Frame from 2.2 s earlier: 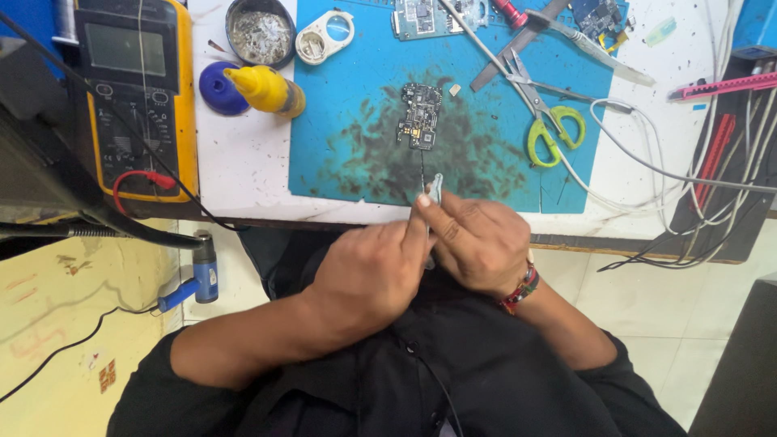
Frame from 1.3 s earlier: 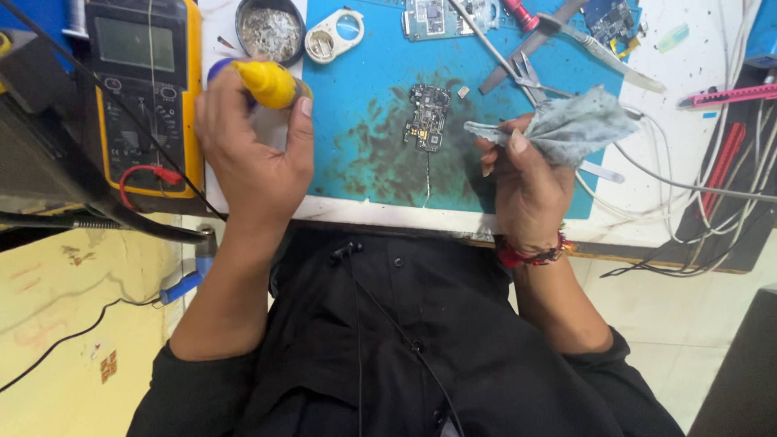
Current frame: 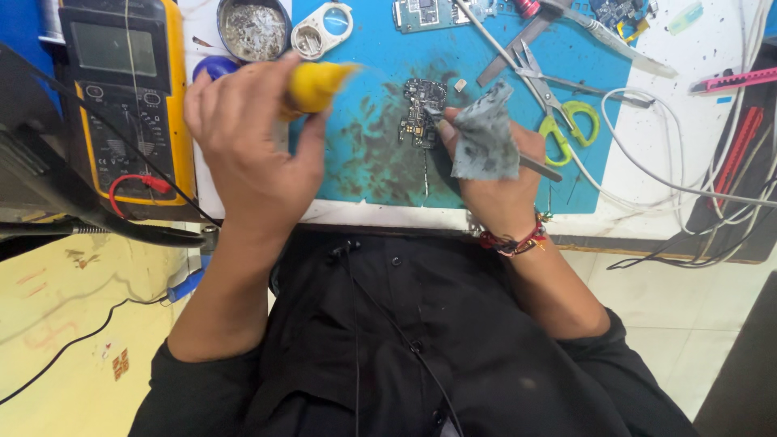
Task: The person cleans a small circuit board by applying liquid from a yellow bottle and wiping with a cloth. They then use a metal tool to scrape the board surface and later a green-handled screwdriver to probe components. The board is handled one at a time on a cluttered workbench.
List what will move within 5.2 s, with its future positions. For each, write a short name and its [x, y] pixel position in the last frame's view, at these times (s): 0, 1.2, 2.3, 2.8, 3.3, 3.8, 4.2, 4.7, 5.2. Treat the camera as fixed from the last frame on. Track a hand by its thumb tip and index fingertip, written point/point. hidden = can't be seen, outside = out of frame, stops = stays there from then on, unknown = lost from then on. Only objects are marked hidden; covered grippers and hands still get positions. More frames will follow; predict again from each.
yellow-capped squeeze bottle: [311, 89] [252, 80] stops
small black circuit board with wire: [421, 113] [414, 127] [418, 133] stops
pale blue cleaning cloth: [484, 137] [514, 159] [432, 198] [433, 191] [429, 192] [440, 188] [444, 185] stops
metal tweezers: [522, 160] [553, 197] [467, 207] [462, 208] [461, 214] [470, 198] stops
left hand: [316, 112]/[291, 67] [429, 161]/[398, 74] [406, 164]/[404, 118] [407, 165]/[404, 126] [408, 164]/[404, 127] [409, 164]/[401, 114] stops
right hand: [445, 131]/[451, 115] [468, 140]/[490, 126] [460, 198]/[434, 165] [441, 193]/[438, 164] [446, 200]/[428, 170] [443, 183]/[437, 160] [447, 189]/[437, 160] stops

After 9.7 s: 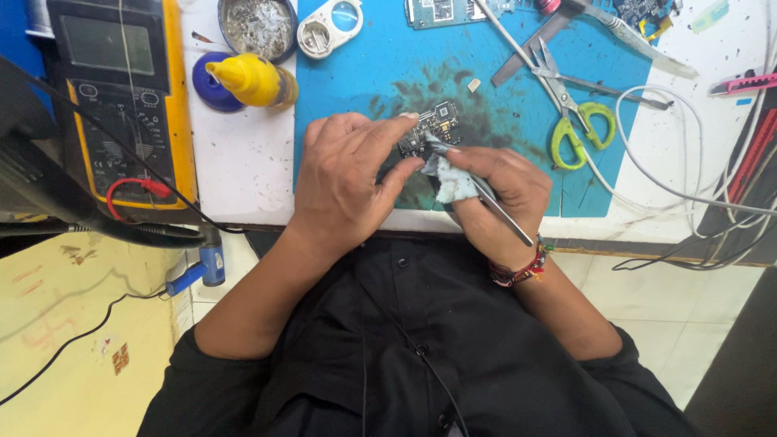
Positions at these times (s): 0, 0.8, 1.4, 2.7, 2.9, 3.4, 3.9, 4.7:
small black circuit board with wire: [429, 129] [429, 125] [426, 124] [445, 100] stops
pale blue cleaning cloth: [453, 180] [452, 181] [480, 165] [509, 176] [512, 176] [491, 164] [489, 165] [498, 169]
metal tweezers: [484, 194] [486, 194] [513, 191] [546, 205] [544, 203] [524, 192] [526, 192] [532, 197]
larger phone motherboard with silver shields: hidden hidden hidden hidden outside [476, 78] [460, 89] [454, 46]
left hand: [419, 163]/[414, 116] [420, 162]/[416, 113] [416, 159]/[410, 105] outside outside [455, 55]/[481, 17] [440, 70]/[461, 32] [461, 47]/[493, 10]
right hand: [463, 190]/[454, 151] [453, 187]/[449, 153] [476, 162]/[485, 147] [502, 179]/[514, 163] [503, 173]/[516, 158] [489, 161]/[497, 148] [484, 164]/[496, 150] [495, 166]/[505, 150]

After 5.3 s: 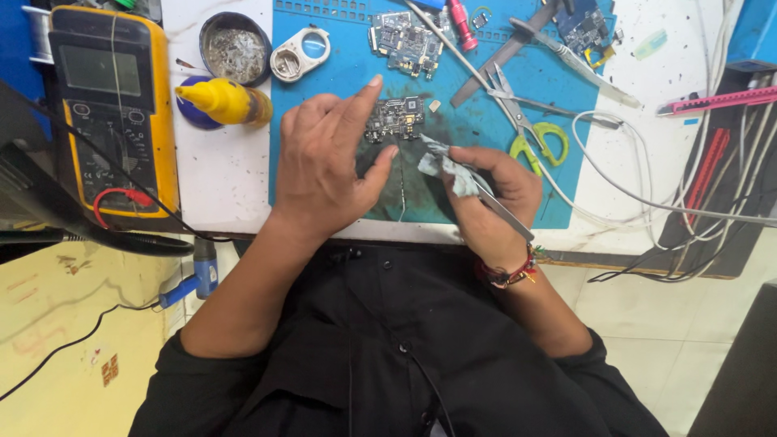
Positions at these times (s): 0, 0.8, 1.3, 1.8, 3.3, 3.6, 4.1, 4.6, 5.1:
yellow-capped squeeze bottle: [229, 102] [229, 102] [229, 102] [229, 102] [234, 107] [289, 110] [304, 109] [239, 104] [238, 104]
small black circuit board with wire: [393, 119] [399, 124] [400, 124] [403, 125] [386, 135] stops
pale blue cleaning cloth: [454, 171] [423, 169] [417, 171] [418, 174] [443, 147] [444, 151] [446, 154] [413, 162] [413, 160]
metal tweezers: [486, 195] [457, 182] [453, 184] [454, 186] [482, 178] [481, 179] [480, 179] [446, 173] [448, 170]
left hand: [389, 150]/[376, 76] [391, 151]/[381, 87] [380, 157]/[383, 91] [380, 156]/[385, 93] [283, 119]/[215, 90] [300, 125]/[277, 87] [278, 121]/[299, 89] [274, 113]/[221, 79] [270, 122]/[197, 89]
right hand: [449, 171]/[455, 153] [434, 178]/[420, 143] [429, 181]/[413, 145] [426, 182]/[411, 149] [445, 152]/[451, 138] [442, 151]/[447, 136] [440, 152]/[446, 137] [416, 161]/[410, 133] [416, 160]/[409, 135]

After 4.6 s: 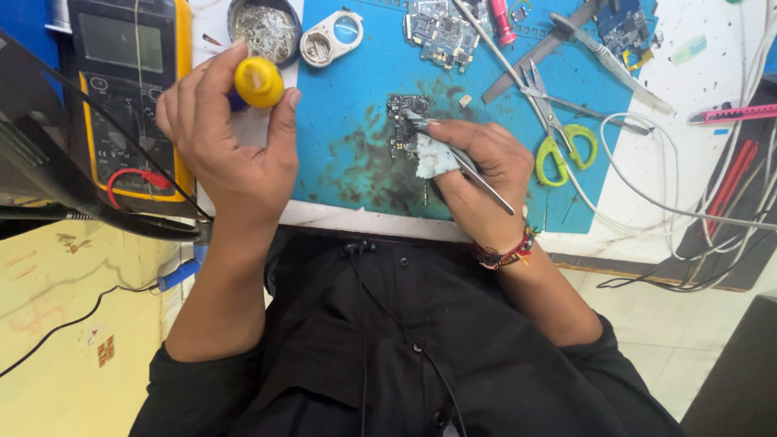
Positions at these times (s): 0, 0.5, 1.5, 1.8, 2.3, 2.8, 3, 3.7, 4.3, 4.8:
pale blue cleaning cloth: [435, 155] [435, 153] [440, 153] [440, 154] [441, 152] [441, 151] [440, 152] [460, 141] [466, 149] [464, 140]
metal tweezers: [469, 169] [470, 166] [474, 166] [475, 168] [475, 166] [475, 165] [474, 165] [495, 167] [506, 167] [513, 161]
left hand: [295, 95]/[243, 54] [291, 105]/[218, 64] [415, 169]/[392, 78] [416, 168]/[395, 78] [414, 166]/[398, 77] [415, 167]/[399, 78] [414, 166]/[400, 78] [430, 174]/[398, 79] [407, 154]/[421, 91] [413, 152]/[418, 91]
right hand: [437, 154]/[435, 125] [437, 154]/[433, 127] [435, 148]/[439, 125] [435, 154]/[437, 128] [442, 152]/[439, 124] [442, 154]/[441, 123] [441, 153]/[440, 123] [459, 139]/[469, 115] [454, 137]/[458, 120] [461, 122]/[464, 116]

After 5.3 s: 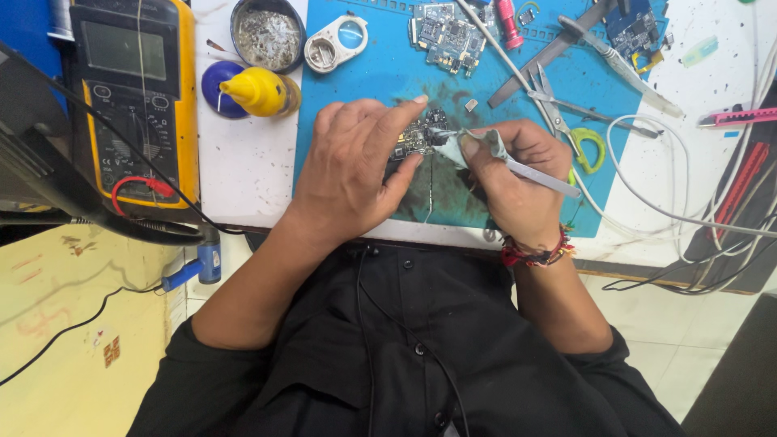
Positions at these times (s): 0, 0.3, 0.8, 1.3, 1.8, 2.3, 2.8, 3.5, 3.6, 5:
pale blue cleaning cloth: [467, 146] [468, 146] [468, 146] [469, 146] [460, 160] [466, 154] [462, 167] [451, 179] stops
metal tweezers: [517, 168] [518, 168] [517, 168] [521, 170] [505, 177] [508, 179] [497, 190] [487, 200] stops
right hand: [471, 143]/[474, 142] [471, 144]/[474, 143] [471, 145]/[476, 145] [475, 144]/[479, 147] [452, 150]/[460, 148] [457, 130]/[466, 129] [450, 146]/[461, 137] [441, 167]/[454, 139] [436, 172]/[445, 144] [457, 191]/[453, 159]

